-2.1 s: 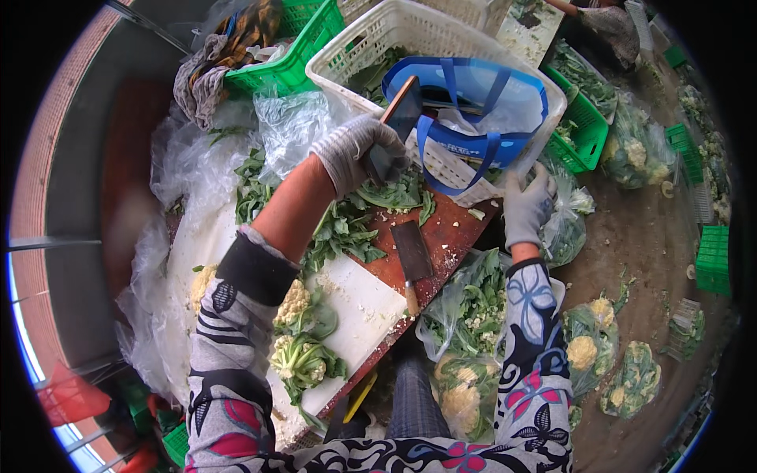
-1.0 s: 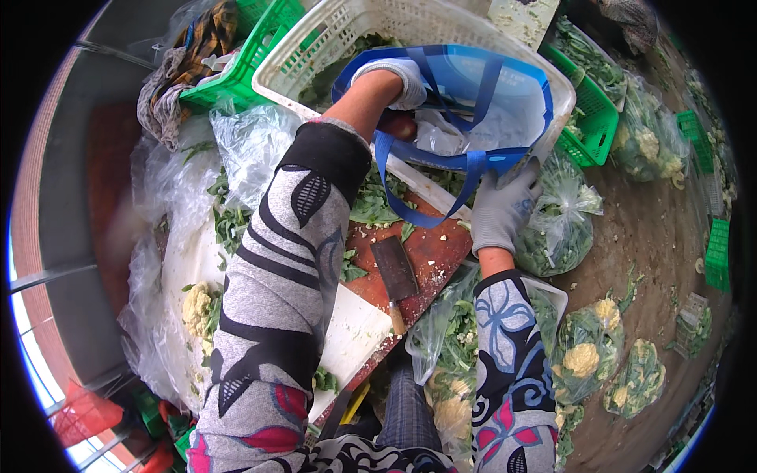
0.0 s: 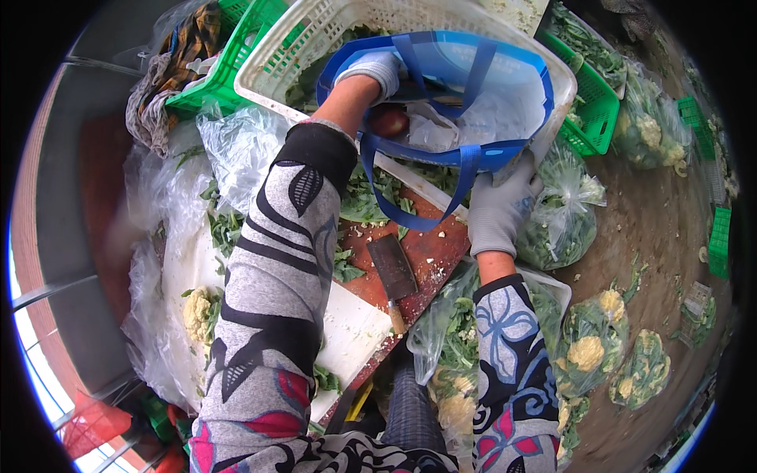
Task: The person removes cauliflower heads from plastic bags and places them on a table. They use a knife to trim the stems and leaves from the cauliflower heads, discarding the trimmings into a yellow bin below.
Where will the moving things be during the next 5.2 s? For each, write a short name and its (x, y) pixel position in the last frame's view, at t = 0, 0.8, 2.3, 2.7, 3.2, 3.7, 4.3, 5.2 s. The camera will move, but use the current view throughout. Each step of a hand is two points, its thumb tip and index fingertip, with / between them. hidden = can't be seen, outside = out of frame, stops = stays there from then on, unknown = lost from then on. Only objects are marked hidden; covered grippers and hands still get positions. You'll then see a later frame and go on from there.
white plastic crate: (405, 89) (403, 84) (411, 86) (430, 88) (357, 116) hidden hidden hidden
blue tote bag: (438, 101) (437, 97) (440, 97) (451, 99) (467, 217) hidden hidden hidden
clear plastic bag of cauliflower: (455, 412) (455, 412) (455, 412) (455, 412) (455, 412) (455, 412) (455, 412) (483, 400)
left hand: (393, 81)/(402, 75) (423, 76)/(423, 68) (409, 76)/(421, 72) (413, 81)/(413, 77) (334, 159)/(341, 131) (281, 380)/(277, 375) (316, 427)/(314, 419) (449, 436)/(448, 428)
right hand: (491, 167)/(529, 149) (492, 171)/(528, 150) (490, 178)/(519, 156) (490, 174)/(516, 156) (491, 152)/(512, 147) (492, 295)/(509, 278) (480, 456)/(489, 452) (452, 417)/(467, 405)

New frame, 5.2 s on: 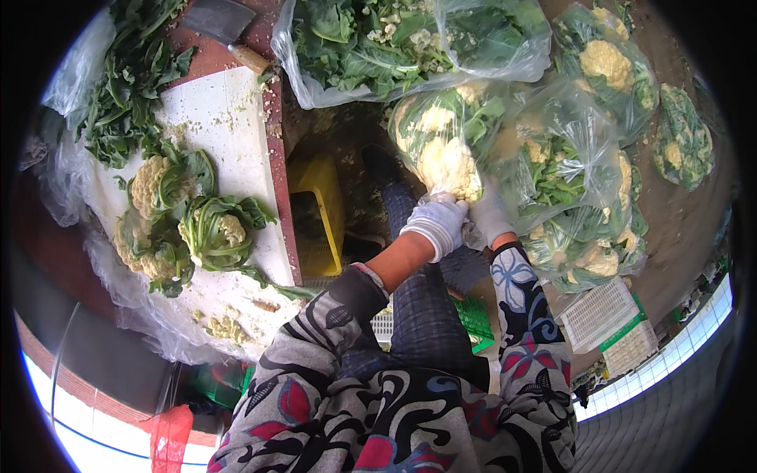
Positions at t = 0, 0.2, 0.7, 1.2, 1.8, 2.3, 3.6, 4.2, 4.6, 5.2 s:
clear plastic bag of cauliflower: (491, 148) (495, 149) (487, 157) (436, 167) (436, 167) (436, 167) (476, 141) stops
large round cauliflower head: (452, 169) (455, 173) (555, 252) (355, 317) (230, 304) (142, 242) stops
left hand: (466, 227)/(458, 213) (456, 234)/(450, 221) (475, 255)/(472, 234) (330, 306)/(381, 239) (236, 338)/(234, 304) (227, 248)/(250, 242) (473, 173)/(463, 153) (466, 167)/(467, 158) (462, 158)/(461, 149) (455, 164)/(455, 157)
right hand: (462, 198)/(477, 174) (465, 209)/(484, 185) (565, 284)/(589, 260) (445, 337)/(469, 276) (232, 327)/(226, 293) (448, 230)/(457, 215) (481, 139)/(494, 135) (459, 112)/(494, 96) (457, 107)/(492, 91) (456, 102)/(490, 87)

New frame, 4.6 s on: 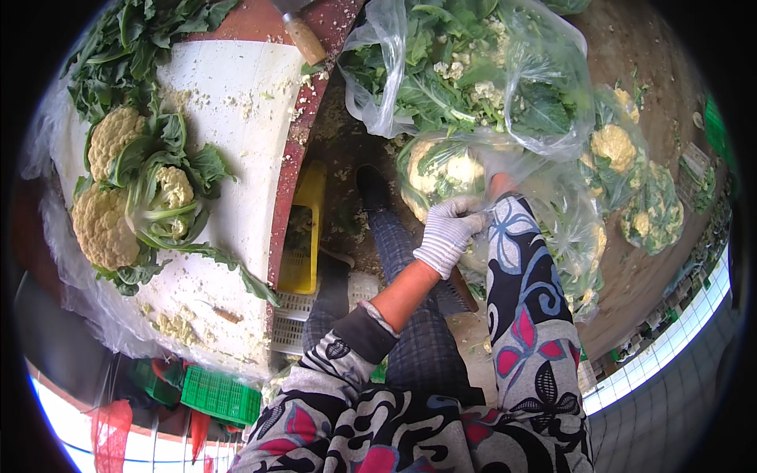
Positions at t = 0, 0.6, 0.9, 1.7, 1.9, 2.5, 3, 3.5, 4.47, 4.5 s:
clear plastic bag of cauliflower: (494, 199) (492, 199) (491, 199) (489, 212) (496, 220) (500, 212) (489, 226) (489, 226) (489, 216) (490, 216)
small cauliflower head with a long leaf: hidden hidden hidden (482, 184) (510, 217) (531, 258) (532, 373) (298, 405) (154, 252) (154, 253)
left hand: (488, 219)/(487, 208) (480, 223)/(480, 215) (479, 221)/(478, 211) (469, 235)/(470, 227) (453, 230)/(453, 224) (428, 228)/(420, 210) (510, 293)/(494, 254) (274, 349)/(317, 290) (159, 254)/(167, 246) (162, 256)/(169, 249)
right hand: (476, 156)/(510, 148) (476, 151)/(509, 143) (477, 149)/(508, 141) (481, 180)/(514, 183) (501, 221)/(526, 215) (513, 266)/(551, 271) (517, 382)/(579, 363) (349, 404)/(333, 385) (522, 250)/(533, 240) (523, 244)/(533, 233)

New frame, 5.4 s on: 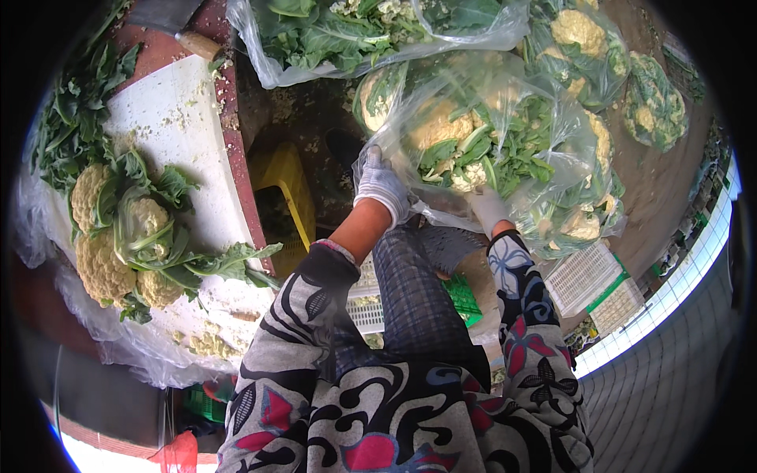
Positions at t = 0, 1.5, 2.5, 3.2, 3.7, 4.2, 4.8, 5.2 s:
clear plastic bag of cauliflower: (473, 136) (455, 135) (461, 131) (370, 146) stops
large knobbly cauliflower head: (471, 175) (465, 184) (494, 188) (422, 263) (248, 302) (124, 352) (136, 301) (143, 317)
left hand: (405, 195)/(392, 180) (408, 206)/(403, 197) (420, 222)/(424, 207) (368, 236)/(370, 196) (257, 271)/(257, 248) (151, 397)/(137, 371) (148, 314)/(152, 311) (163, 340)/(163, 314)
right hand: (467, 194)/(471, 189) (478, 188)/(474, 170) (509, 227)/(526, 203) (477, 312)/(492, 256) (293, 357)/(274, 325) (166, 375)/(132, 357) (149, 310)/(135, 281) (165, 329)/(145, 309)

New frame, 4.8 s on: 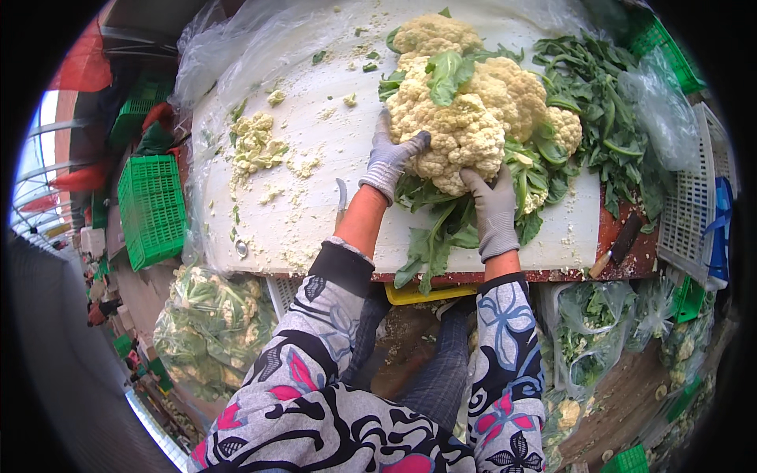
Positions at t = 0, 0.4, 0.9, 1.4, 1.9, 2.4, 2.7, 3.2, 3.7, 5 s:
clear plastic bag of cauliflower: (540, 365) (540, 365) (540, 365) (517, 377) (510, 375) stops
large knobbly cauliflower head: (447, 124) (426, 125) (317, 98) (345, 96) (360, 97) stops
cauliflower head with curved leaves: (513, 377) (513, 377) (513, 377) (513, 377) (491, 373) (496, 375) (502, 376) (501, 429) (525, 407) (521, 248)
left hand: (427, 134)/(390, 112) (387, 143)/(380, 126) (297, 121)/(320, 120) (330, 116)/(321, 115) (477, 281)/(476, 272) (468, 313)/(466, 305) (469, 322)/(468, 315) (476, 334)/(475, 326) (535, 400)/(531, 381) (430, 323)/(424, 305)
right hand: (465, 169)/(485, 153) (431, 178)/(456, 151) (330, 144)/(336, 110) (490, 384)/(493, 382) (497, 375)/(488, 374) (494, 369)/(488, 378) (506, 370)/(502, 379) (491, 435)/(501, 444) (502, 417)/(528, 418) (521, 272)/(544, 247)

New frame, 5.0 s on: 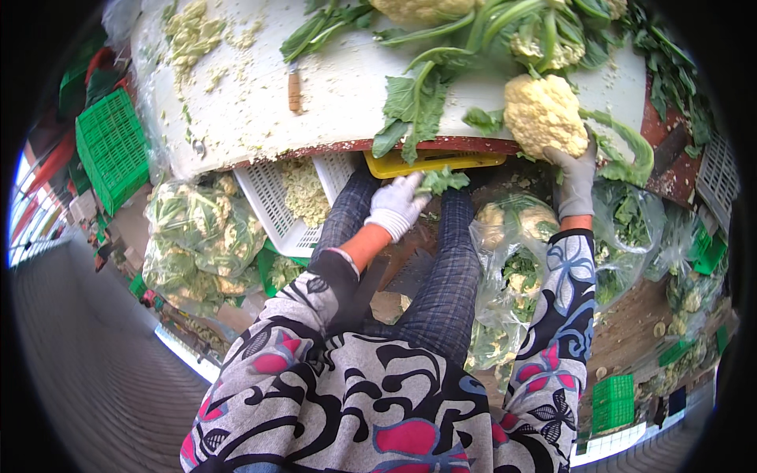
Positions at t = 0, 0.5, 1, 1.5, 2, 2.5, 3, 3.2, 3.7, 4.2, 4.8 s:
cauliflower head with curved leaves: (545, 116) (544, 124) (543, 109) (543, 113) (544, 118) (526, 107) (512, 91) stops
yellow plastic bin: (434, 162) (421, 164) (408, 160) (466, 162) stops
left hand: (426, 201)/(418, 178) (465, 170)/(464, 149) (450, 197)/(449, 182) (524, 212)/(543, 210) (562, 124)/(579, 99) (554, 103)/(549, 82) (544, 87)/(537, 65) stops
right hand: (546, 147)/(576, 123) (528, 149)/(582, 148) (531, 137)/(569, 130) (499, 263)/(500, 264) (507, 229)/(517, 230) (508, 227)/(514, 228) (520, 227)/(520, 228) (537, 232)/(536, 234) (542, 234)/(539, 233) (543, 228)/(541, 226) (491, 241)/(492, 237)

